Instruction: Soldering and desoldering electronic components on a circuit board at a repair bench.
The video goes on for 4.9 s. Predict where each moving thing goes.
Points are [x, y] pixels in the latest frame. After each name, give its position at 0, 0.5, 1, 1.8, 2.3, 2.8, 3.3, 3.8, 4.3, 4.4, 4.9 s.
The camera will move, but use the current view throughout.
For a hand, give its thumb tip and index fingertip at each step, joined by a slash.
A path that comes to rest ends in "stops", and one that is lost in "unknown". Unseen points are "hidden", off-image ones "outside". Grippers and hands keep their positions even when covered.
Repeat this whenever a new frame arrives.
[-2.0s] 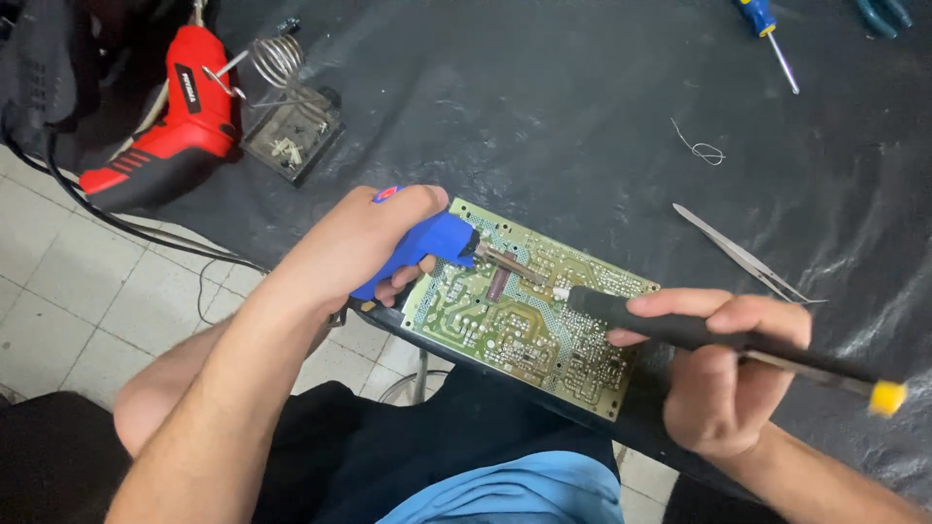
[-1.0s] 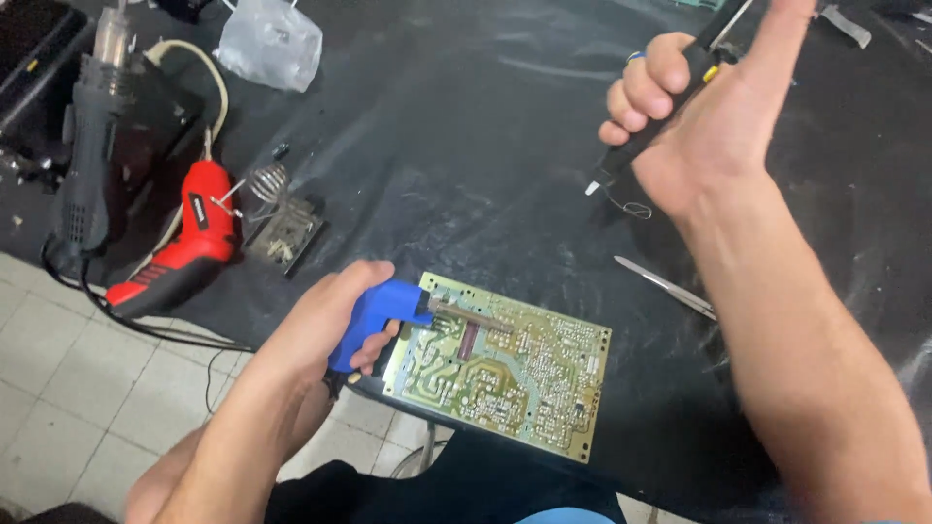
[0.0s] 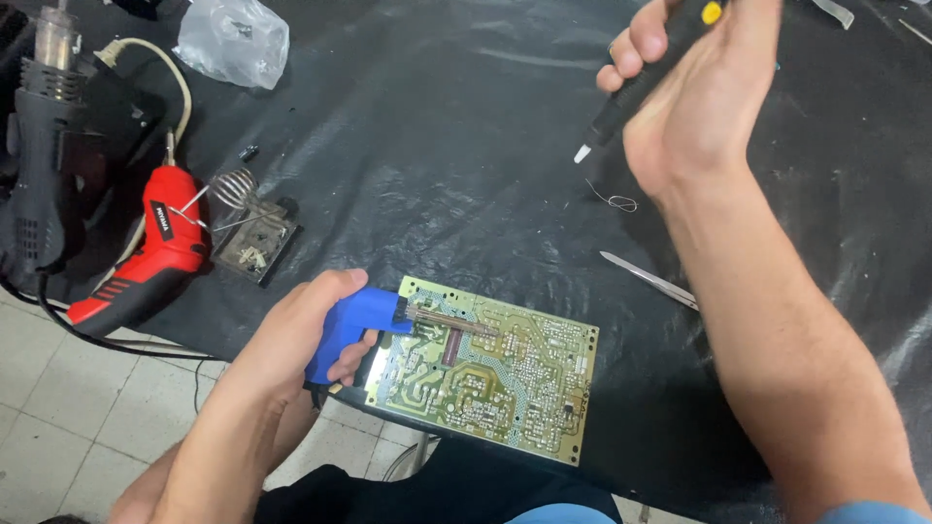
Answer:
blue soldering gun: [364, 313] [363, 315] [364, 313] [362, 314] [364, 313] [369, 316] [378, 317] [381, 316] stops
black and yellow desoldering pump: [658, 67] [661, 72] [666, 86] [671, 94] [675, 99] [635, 141] [640, 232] [620, 234] [694, 155] [661, 162] [631, 193]
left hand: [363, 272]/[370, 343] [364, 272]/[368, 340] [363, 271]/[367, 338] [362, 273]/[366, 343] [363, 273]/[367, 341] [365, 277]/[360, 348] [374, 280]/[369, 347] [376, 278]/[369, 348] stops
right hand: outside/[677, 14] outside/[678, 22] outside/[701, 27] unknown

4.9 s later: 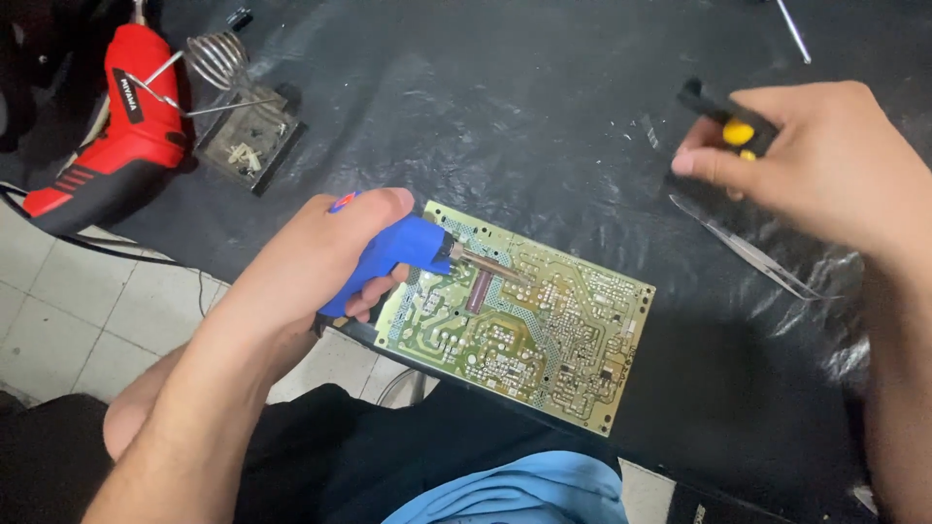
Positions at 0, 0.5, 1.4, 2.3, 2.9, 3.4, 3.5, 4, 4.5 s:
black and yellow desoldering pump: [732, 125] [636, 281] [625, 283] stops
right hand: [683, 160]/[700, 162] [615, 304]/[604, 288] [609, 304]/[596, 286] [611, 306]/[596, 284] [609, 305]/[596, 282] [609, 305]/[594, 287] [610, 303]/[595, 284] [605, 301]/[594, 277] [608, 301]/[596, 274]

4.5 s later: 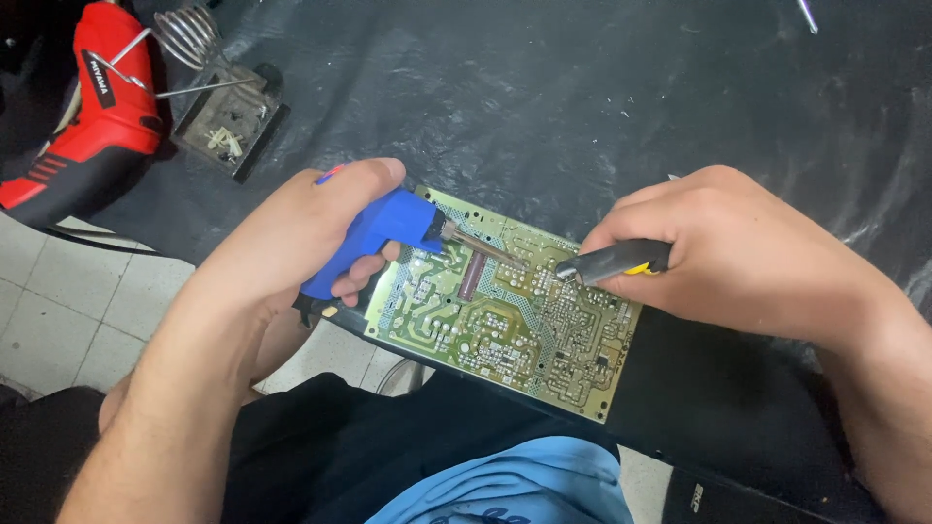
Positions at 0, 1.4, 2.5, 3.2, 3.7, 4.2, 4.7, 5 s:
black and yellow desoldering pump: [622, 261] [610, 259] [692, 168] [867, 77] [834, 88] [766, 83] [718, 84] [759, 126]
right hand: [604, 285]/[593, 257] [597, 281]/[586, 258] [631, 214]/[651, 195] outside/[844, 39] [847, 53]/[837, 57] [701, 115]/[700, 50] [702, 93]/[717, 43] [804, 107]/[749, 98]

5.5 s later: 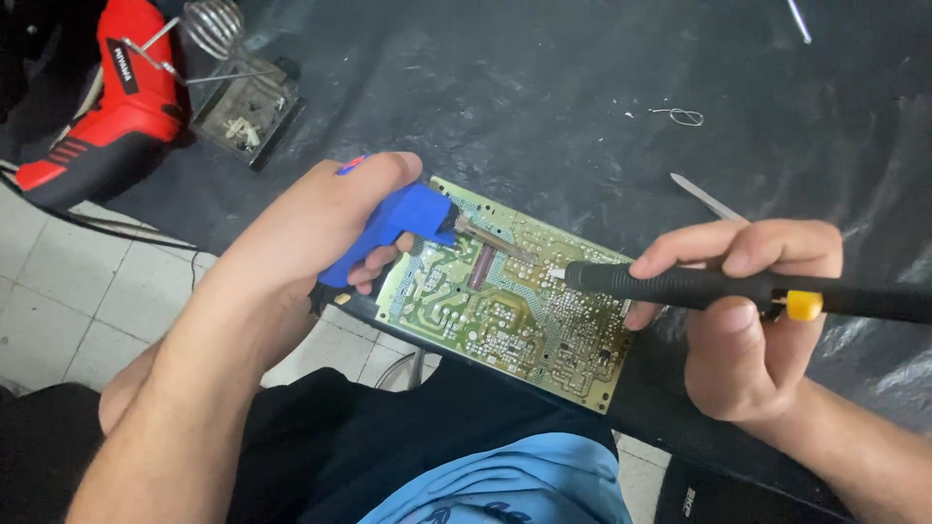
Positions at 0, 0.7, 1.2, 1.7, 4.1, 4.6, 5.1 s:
blue soldering gun: [414, 213] [414, 213] [410, 214] [396, 201] stops
black and yellow desoldering pump: [743, 293] [732, 302] [711, 345] [826, 195] hidden hidden hidden
left hand: [421, 163]/[396, 236] [423, 166]/[402, 239] [417, 167]/[394, 245] [396, 149]/[397, 235] [400, 160]/[397, 237] [396, 161]/[389, 244] [403, 154]/[394, 241]
right hand: [738, 300]/[741, 270] [726, 309]/[728, 280] [682, 362]/[711, 323] outside/[853, 182] unknown

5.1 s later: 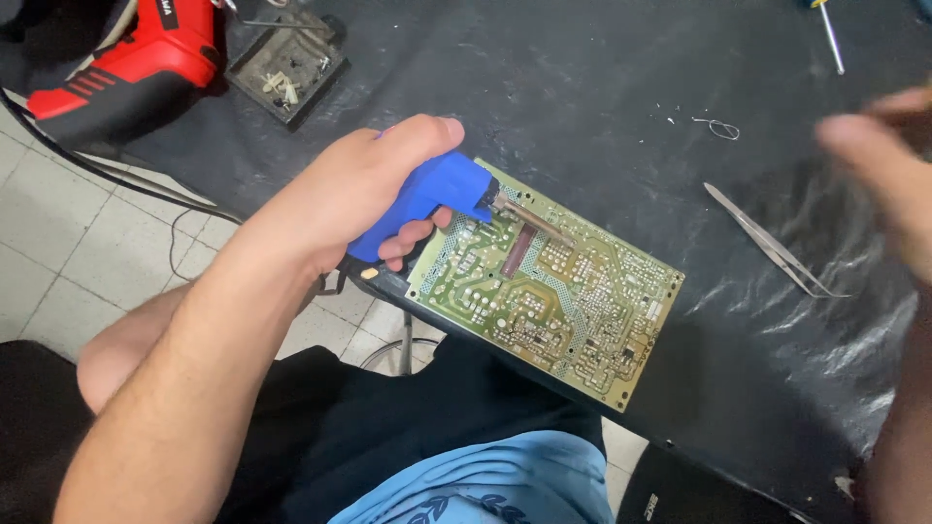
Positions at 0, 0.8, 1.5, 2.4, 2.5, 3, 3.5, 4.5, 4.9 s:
black and yellow desoldering pump: hidden [757, 128] [654, 258] [645, 260] [644, 259] [641, 264] stops
left hand: [459, 131]/[438, 219] [456, 129]/[428, 240] [468, 140]/[443, 222] stops

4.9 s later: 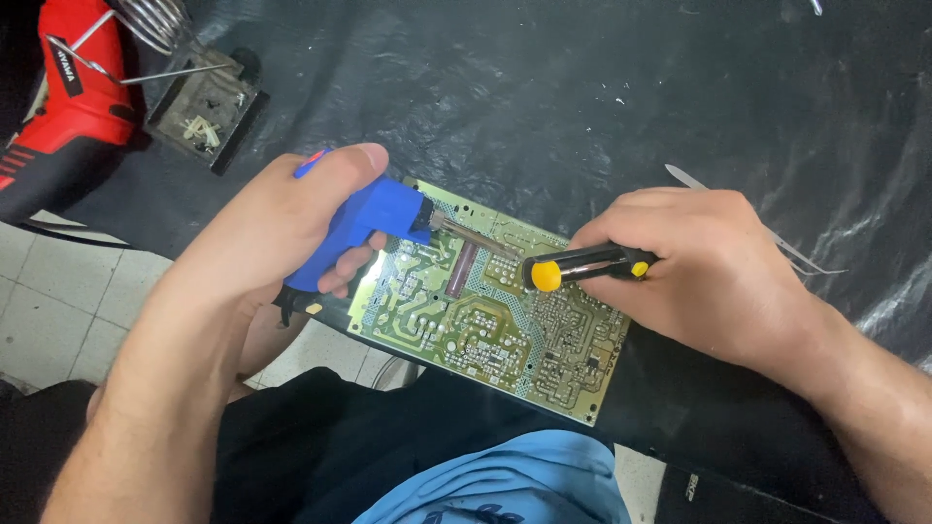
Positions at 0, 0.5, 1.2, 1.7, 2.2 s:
black and yellow desoldering pump: [594, 265] [593, 266] [795, 25] [920, 150] outside
right hand: [585, 276]/[580, 260] [585, 275]/[578, 264] [748, 52]/[775, 57] outside outside

